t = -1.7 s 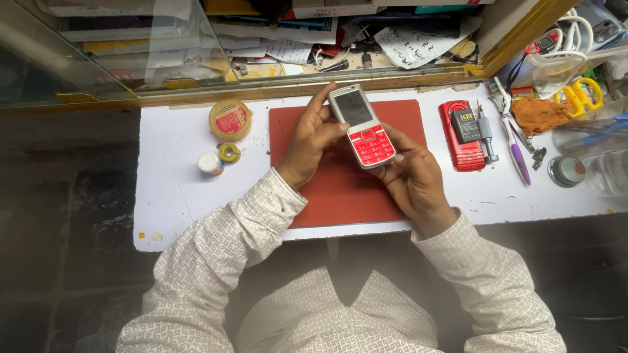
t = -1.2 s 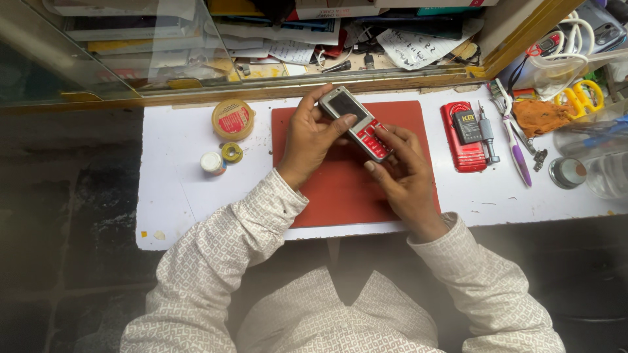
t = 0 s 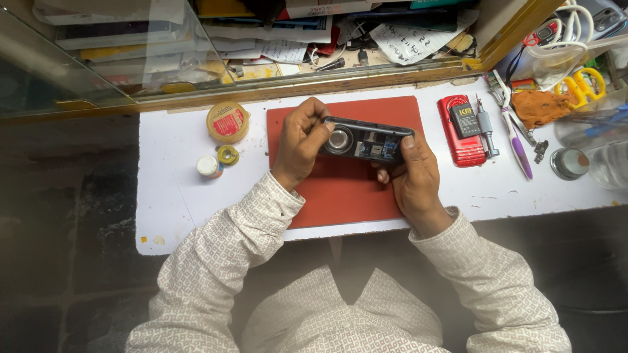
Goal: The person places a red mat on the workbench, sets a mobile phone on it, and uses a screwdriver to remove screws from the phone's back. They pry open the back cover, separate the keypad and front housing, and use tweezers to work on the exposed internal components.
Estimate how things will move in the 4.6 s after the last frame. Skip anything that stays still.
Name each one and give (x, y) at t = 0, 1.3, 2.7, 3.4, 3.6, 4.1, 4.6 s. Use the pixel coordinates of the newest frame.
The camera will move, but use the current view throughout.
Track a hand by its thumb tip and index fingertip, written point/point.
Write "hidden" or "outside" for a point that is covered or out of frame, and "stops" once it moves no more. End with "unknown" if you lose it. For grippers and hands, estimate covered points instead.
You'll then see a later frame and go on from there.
mobile phone body: (367, 140) (364, 163) (345, 141) (348, 146) (351, 144) (347, 140) (346, 137)
left hand: (330, 125)/(327, 127) (338, 146)/(326, 154) (331, 109)/(335, 110) (341, 121)/(339, 101) (340, 121)/(333, 95) (340, 144)/(323, 93) (342, 157)/(329, 92)
right hand: (411, 137)/(388, 134) (406, 149)/(387, 152) (369, 170)/(365, 149) (373, 178)/(365, 146) (378, 176)/(369, 146) (373, 181)/(365, 145) (367, 181)/(362, 147)

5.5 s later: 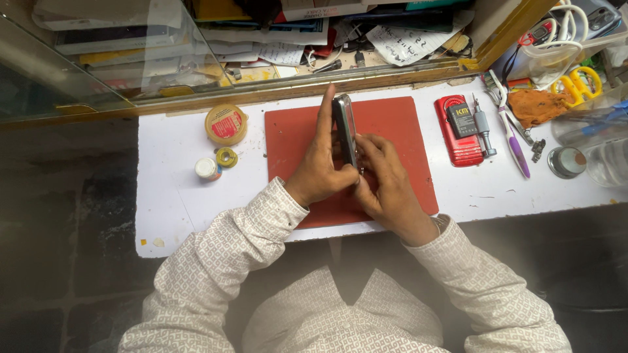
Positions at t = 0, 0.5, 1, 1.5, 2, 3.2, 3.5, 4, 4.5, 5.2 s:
mobile phone body: (344, 134) (347, 136) (353, 144) (356, 150) (356, 153) (348, 143) (347, 144) (344, 150) (345, 152) (349, 146)
left hand: (350, 170)/(329, 87) (348, 169)/(332, 87) (351, 157)/(349, 91) (362, 147)/(354, 93) (361, 149)/(352, 97) (353, 129)/(333, 102) (343, 121)/(331, 105) (347, 127)/(340, 120) (344, 128)/(341, 120) (344, 126)/(344, 111)
right hand: (358, 177)/(358, 136) (355, 180)/(359, 136) (357, 184)/(361, 131) (362, 191)/(366, 132) (365, 193)/(365, 133) (363, 168)/(362, 130) (365, 165)/(359, 134) (361, 169)/(356, 136) (483, 124)/(502, 111) (490, 128)/(495, 118)

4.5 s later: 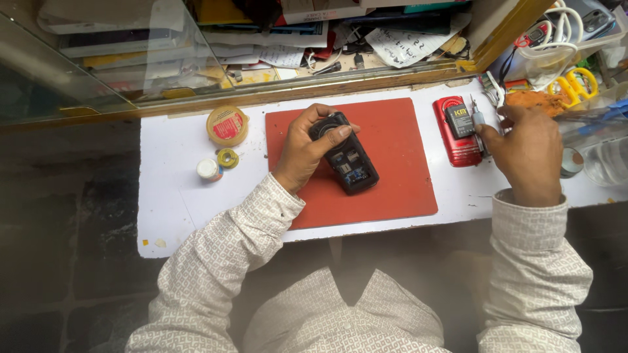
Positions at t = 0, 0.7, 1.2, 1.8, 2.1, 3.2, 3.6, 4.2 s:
gray precision screwdriver: (480, 125) (480, 117) (415, 142) (382, 141) (382, 141) (369, 134) (370, 134) (374, 139)
right hand: (481, 125)/(500, 112) (489, 129)/(493, 119) (430, 154)/(443, 142) (390, 155)/(397, 141) (390, 154)/(398, 142) (371, 144)/(388, 134) (368, 148)/(384, 142) (372, 157)/(388, 147)

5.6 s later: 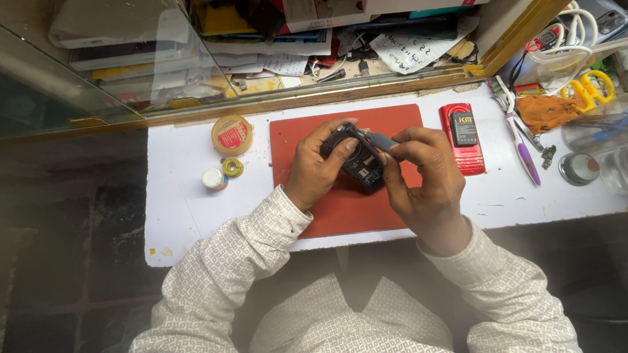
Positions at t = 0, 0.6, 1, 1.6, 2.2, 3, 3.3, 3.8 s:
gray precision screwdriver: (383, 143) (381, 155) (387, 158) (388, 161) (385, 157) (386, 155) stops
left hand: (353, 142)/(357, 122) (360, 154)/(357, 128) (361, 155)/(358, 128) (365, 158)/(363, 130) (363, 155)/(361, 128) (361, 152)/(359, 126) stops
right hand: (385, 153)/(398, 147) (382, 164)/(395, 156) (379, 172)/(399, 151) (385, 182)/(403, 162) (387, 176)/(399, 154) (391, 173)/(398, 152) (387, 172)/(401, 149) (399, 170)/(401, 161)

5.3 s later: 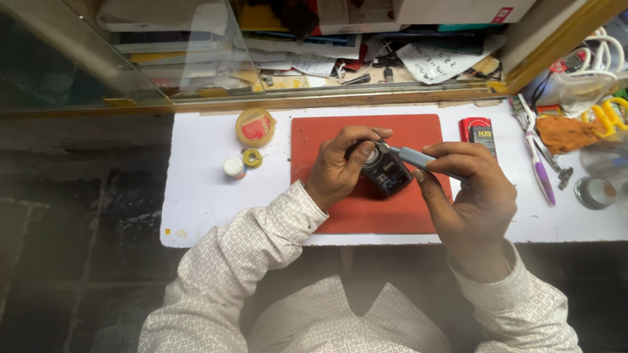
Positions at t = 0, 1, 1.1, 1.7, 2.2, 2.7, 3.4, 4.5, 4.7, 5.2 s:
mobile phone body: (381, 167) (384, 159) (385, 159) (388, 159) (442, 128) (434, 132) (394, 144) (362, 137) (363, 138) (363, 144)
gray precision screwdriver: (422, 161) (460, 148) (448, 151) (412, 158) (474, 131) (465, 134) (411, 166) (517, 134) (506, 134) (504, 151)
left hand: (371, 145)/(375, 136) (367, 123)/(372, 120) (367, 123)/(372, 119) (343, 110)/(345, 107) (298, 129)/(296, 129) (297, 125)/(295, 125) (382, 160)/(369, 106) (344, 120)/(341, 86) (343, 119)/(341, 86) (345, 122)/(348, 93)
right hand: (418, 171)/(433, 161) (438, 165)/(443, 135) (426, 164)/(434, 144) (401, 165)/(397, 159) (453, 138)/(453, 130) (445, 140)/(445, 131) (395, 166)/(408, 156) (509, 142)/(530, 130) (501, 137)/(523, 127) (391, 197)/(384, 150)

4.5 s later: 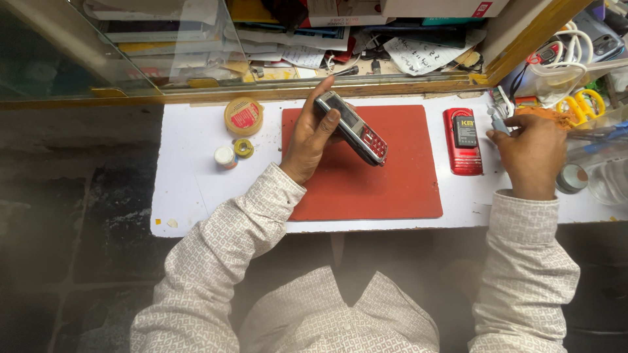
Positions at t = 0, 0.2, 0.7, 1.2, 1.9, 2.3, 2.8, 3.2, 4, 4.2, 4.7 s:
mobile phone body: (351, 128) (352, 129) (352, 135) (353, 140) (351, 137) (349, 137) (346, 135) (347, 135) (338, 133) stops
silver phone front housing with red keypad: (354, 126) (355, 126) (357, 132) (357, 137) (355, 134) (354, 134) (352, 132) (354, 132) (415, 103) stops
gray precision screwdriver: (498, 126) (488, 125) (485, 136) stops
left hand: (334, 111)/(331, 79) (332, 110)/(331, 79) (334, 112)/(338, 86) (337, 114)/(346, 94) (351, 144)/(333, 90) (349, 145)/(335, 90) (345, 142)/(332, 86) (344, 143)/(332, 84) (325, 142)/(334, 81) stops
right hand: (491, 134)/(510, 123) (484, 129)/(503, 120) (380, 186)/(373, 140) (381, 189)/(371, 150) (377, 182)/(370, 153) (376, 179)/(368, 152) (382, 170)/(371, 146) (382, 165)/(377, 148) (456, 117)/(450, 108) (452, 119)/(448, 108) (448, 121)/(443, 109)

